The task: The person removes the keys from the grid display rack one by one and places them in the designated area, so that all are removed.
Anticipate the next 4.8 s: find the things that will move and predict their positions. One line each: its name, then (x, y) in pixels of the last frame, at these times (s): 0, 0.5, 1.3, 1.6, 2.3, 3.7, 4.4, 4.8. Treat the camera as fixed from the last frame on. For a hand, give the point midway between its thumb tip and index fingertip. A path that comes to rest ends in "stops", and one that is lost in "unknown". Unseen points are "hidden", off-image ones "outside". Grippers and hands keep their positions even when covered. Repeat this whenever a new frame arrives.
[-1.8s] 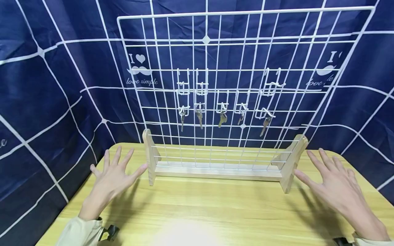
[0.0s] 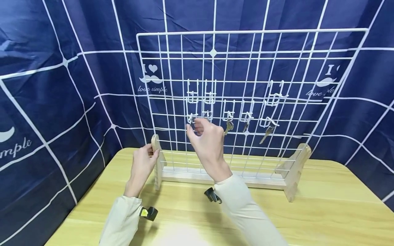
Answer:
small silver key: (191, 125) (191, 122) (190, 123) (191, 124) (189, 124) (198, 136) (204, 154) (204, 165)
right hand: (196, 123) (196, 122) (199, 122) (200, 122) (199, 122) (207, 135) (214, 153) (214, 165)

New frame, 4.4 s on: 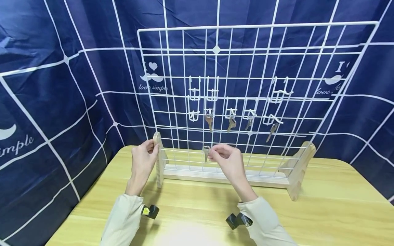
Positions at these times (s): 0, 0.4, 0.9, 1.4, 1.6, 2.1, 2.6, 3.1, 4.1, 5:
small silver key: (206, 152) (206, 163) (203, 176) (202, 186) (202, 189) (202, 191) (201, 192) stops
right hand: (216, 152) (217, 164) (212, 175) (211, 184) (211, 187) (211, 190) (211, 191) (212, 189) (219, 129) (216, 119)

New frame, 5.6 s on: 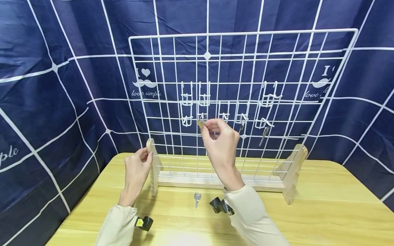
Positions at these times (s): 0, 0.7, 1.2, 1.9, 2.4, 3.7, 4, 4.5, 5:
dark metal key: (201, 125) (202, 126) (207, 131) (212, 142) (210, 157) (210, 195) (210, 197) stops
right hand: (211, 126) (213, 126) (217, 131) (222, 141) (220, 157) (220, 194) (218, 196) stops

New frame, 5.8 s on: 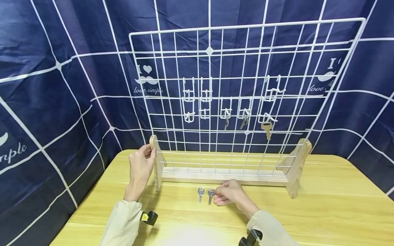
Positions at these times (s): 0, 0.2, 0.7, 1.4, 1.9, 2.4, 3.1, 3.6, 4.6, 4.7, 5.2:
shiny metal key: (227, 123) (227, 123) (227, 123) (227, 123) (227, 123) (227, 123) (226, 125) (227, 125) (231, 125) (231, 126) (232, 132)
right hand: (221, 194) (222, 194) (221, 193) (229, 171) (239, 133) (233, 127) (238, 124) (238, 125) (243, 125) (244, 126) (244, 132)

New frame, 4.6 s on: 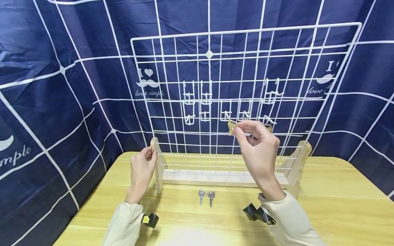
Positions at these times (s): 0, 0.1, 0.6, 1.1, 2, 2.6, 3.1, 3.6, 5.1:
shiny metal key: (231, 127) (231, 128) (232, 134) (233, 141) (230, 153) (228, 164) (226, 172) (226, 179) (222, 197)
right hand: (243, 127) (244, 128) (244, 134) (245, 140) (241, 153) (238, 164) (236, 172) (235, 179) (231, 198)

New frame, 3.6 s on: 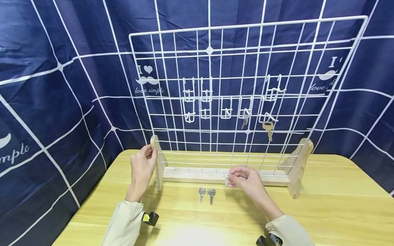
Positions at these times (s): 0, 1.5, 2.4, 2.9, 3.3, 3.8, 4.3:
shiny metal key: (227, 178) (222, 196) stops
right hand: (236, 177) (231, 196) (232, 196) (224, 196) (227, 196) (227, 195) (238, 178)

